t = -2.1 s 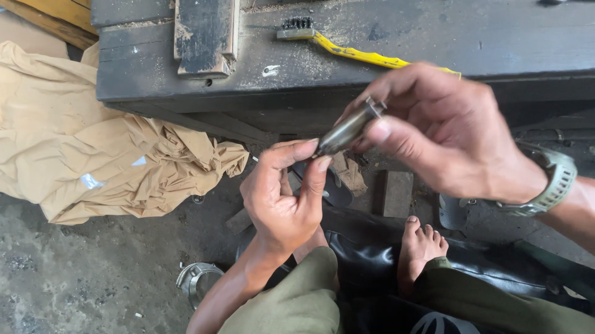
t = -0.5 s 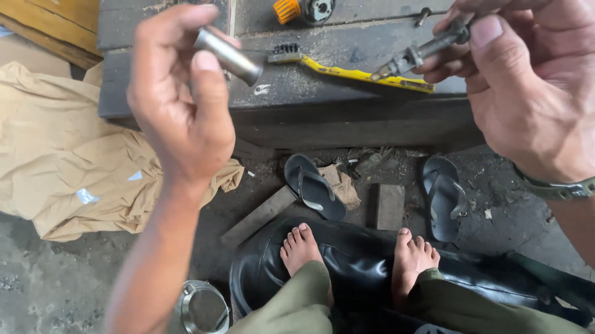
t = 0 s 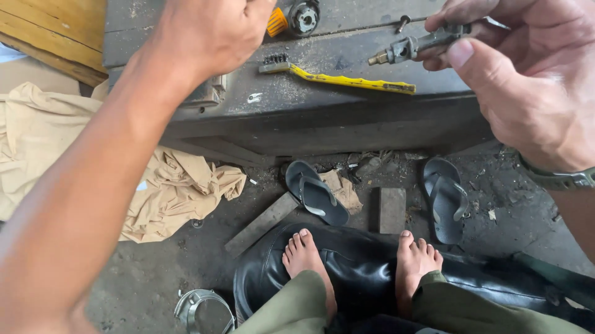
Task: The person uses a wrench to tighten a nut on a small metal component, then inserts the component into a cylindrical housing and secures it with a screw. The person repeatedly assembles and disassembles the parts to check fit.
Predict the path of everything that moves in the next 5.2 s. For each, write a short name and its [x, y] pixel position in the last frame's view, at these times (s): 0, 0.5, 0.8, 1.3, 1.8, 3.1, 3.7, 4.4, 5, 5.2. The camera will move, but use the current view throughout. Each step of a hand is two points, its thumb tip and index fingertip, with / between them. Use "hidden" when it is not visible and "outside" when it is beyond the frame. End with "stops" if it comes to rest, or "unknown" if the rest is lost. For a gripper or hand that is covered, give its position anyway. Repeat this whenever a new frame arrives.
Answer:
steel cylindrical housing: [258, 20] outside [297, 2] hidden hidden [304, 53] [328, 41] [380, 43] [365, 47] [349, 40]
metal stem with brass nozzle: [418, 45] [460, 36] [484, 31] [524, 21] [451, 21] [411, 30] [409, 34] [435, 35] [428, 32] [416, 29]
valve with orange knob: [296, 19] [296, 19] [323, 3] [346, 16] [355, 36] [335, 42] hidden hidden hidden hidden
right hand: [450, 44]/[455, 20] [404, 253]/[410, 233] [396, 274]/[410, 233] [539, 62]/[539, 32] [472, 12]/outside [418, 28]/[435, 7] [425, 34]/[456, 1] [441, 36]/[483, 16] [436, 43]/[470, 9] [444, 31]/[452, 6]

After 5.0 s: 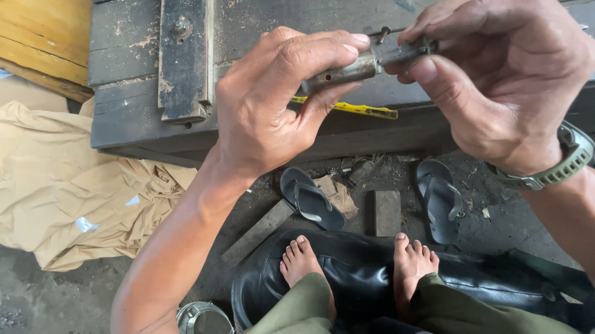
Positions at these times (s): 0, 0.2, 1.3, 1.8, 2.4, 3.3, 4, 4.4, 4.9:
steel cylindrical housing: [341, 71] [325, 66] [349, 83] [355, 85] [356, 82] [356, 77] [351, 68] [333, 72] [317, 79]
metal stem with brass nozzle: [403, 53] [390, 50] hidden hidden hidden [319, 101] [309, 84] [374, 74] [356, 94]
left hand: [361, 75]/[351, 55] [348, 71]/[332, 47] [358, 86]/[348, 59] [368, 88]/[357, 59] [372, 89]/[349, 57] [341, 109]/[313, 80] [325, 102]/[305, 71] [287, 78]/[284, 62] [281, 73]/[287, 54]
right hand: [411, 63]/[441, 31] [417, 53]/[424, 28] [390, 87]/[400, 61] [392, 89]/[403, 62] [396, 84]/[405, 63] [384, 74]/[388, 51] [383, 68]/[390, 40] [381, 87]/[398, 50] [370, 108]/[381, 69]

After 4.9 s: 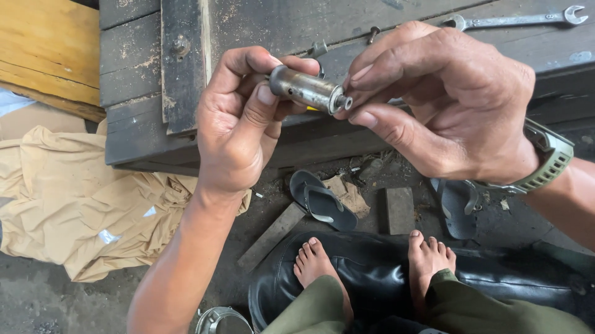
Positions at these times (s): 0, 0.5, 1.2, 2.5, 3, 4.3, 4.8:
steel cylindrical housing: [305, 89] [288, 73] [320, 85] [325, 94] [328, 94] [351, 103] [343, 89]
metal stem with brass nozzle: [342, 101] [330, 75] [279, 86] [301, 100] [311, 112] [337, 118] [301, 103]
small dark screw: [373, 34] [373, 34] [375, 48] hidden [352, 100] hidden [383, 77]
left hand: [270, 86]/[275, 68] [246, 76]/[243, 63] [271, 91]/[271, 82] [293, 110]/[293, 92] [306, 119]/[305, 102] [332, 126]/[330, 110] [281, 114]/[278, 98]
right hand: [355, 114]/[362, 76] [409, 18]/[393, 14] [379, 49]/[374, 34] [338, 97]/[347, 80] [342, 100]/[356, 78] [367, 86]/[392, 93] [374, 102]/[395, 66]

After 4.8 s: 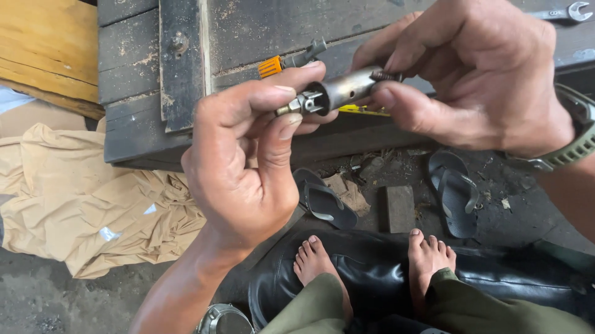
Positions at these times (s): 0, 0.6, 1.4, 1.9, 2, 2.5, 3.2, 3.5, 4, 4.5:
steel cylindrical housing: [346, 88] [348, 94] [339, 90] [331, 91] [330, 91] [331, 93] [332, 98] [330, 99] [331, 97] [326, 98]
metal stem with brass nozzle: [303, 103] [306, 107] [319, 115] [311, 111] [310, 110] [295, 111] [304, 130] [301, 127] [303, 120] [310, 113]
small dark screw: [387, 76] [386, 83] [361, 95] [354, 93] [355, 95] [354, 97] [352, 95] [350, 99] stops
left hand: [283, 114]/[280, 98] [270, 119]/[267, 106] [307, 133]/[301, 111] [298, 124]/[289, 109] [296, 122]/[284, 108] [276, 128]/[253, 116] [286, 160]/[275, 144] [282, 152]/[270, 138] [287, 146]/[275, 127] [290, 141]/[280, 122]
right hand: [378, 101]/[399, 65] [380, 105]/[403, 69] [344, 107]/[362, 84] [343, 93]/[358, 80] [344, 91]/[356, 81] [352, 91]/[367, 77] [344, 98]/[362, 80] [343, 104]/[356, 82] [350, 86]/[357, 89] [347, 103]/[352, 86]

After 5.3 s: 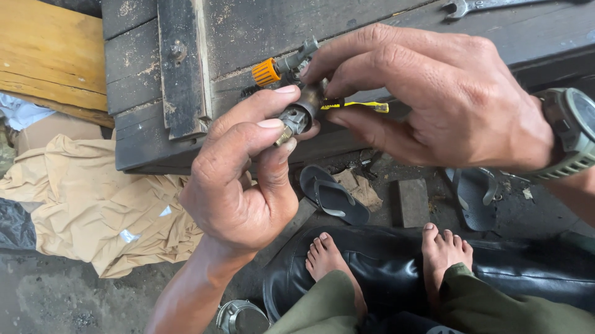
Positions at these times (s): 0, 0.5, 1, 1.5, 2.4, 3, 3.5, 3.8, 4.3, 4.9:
steel cylindrical housing: [308, 103] [308, 104] [310, 106] [311, 108] [314, 103] [315, 108] [321, 106] [324, 101] [324, 71] [326, 97]
metal stem with brass nozzle: [293, 122] [296, 126] [301, 130] [300, 132] [305, 129] [305, 129] [307, 126] [307, 122] [299, 87] [279, 114]
left hand: [279, 146]/[267, 131] [286, 145]/[277, 131] [299, 143]/[283, 131] [300, 146]/[281, 138] [305, 141]/[290, 135] [306, 137]/[287, 128] [305, 141]/[285, 130] [305, 140]/[284, 133] [289, 106]/[275, 96] [276, 123]/[262, 109]
right hand: [335, 113]/[333, 88] [336, 115]/[332, 89] [338, 121]/[331, 90] [338, 118]/[333, 86] [347, 106]/[334, 84] [344, 115]/[334, 88] [333, 115]/[326, 72] [331, 110]/[329, 71] [334, 68]/[329, 50] [368, 32]/[358, 34]

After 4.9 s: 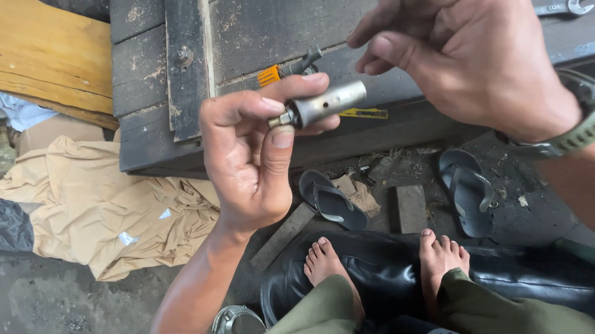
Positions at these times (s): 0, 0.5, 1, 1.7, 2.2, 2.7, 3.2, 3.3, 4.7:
steel cylindrical housing: [329, 102] [322, 156] [312, 211] [322, 204] [328, 199] [329, 195] [330, 196] [331, 196] [331, 187]
metal stem with brass nozzle: [284, 118] [278, 172] [274, 219] [295, 213] [304, 207] [314, 203] [317, 205] [319, 205] [336, 202]
left hand: [282, 126]/[269, 112] [275, 176]/[258, 165] [270, 223]/[261, 215] [293, 218]/[283, 215] [300, 211]/[296, 206] [309, 208]/[307, 203] [314, 211]/[309, 205] [315, 212]/[311, 205] [328, 209]/[332, 204]
right hand: [369, 43]/[359, 44] [368, 143]/[328, 119] [341, 209]/[315, 193] [383, 168]/[350, 172] [363, 182]/[357, 170] [351, 204]/[350, 190] [348, 195]/[347, 189] [348, 194]/[347, 189] [343, 197]/[349, 196]

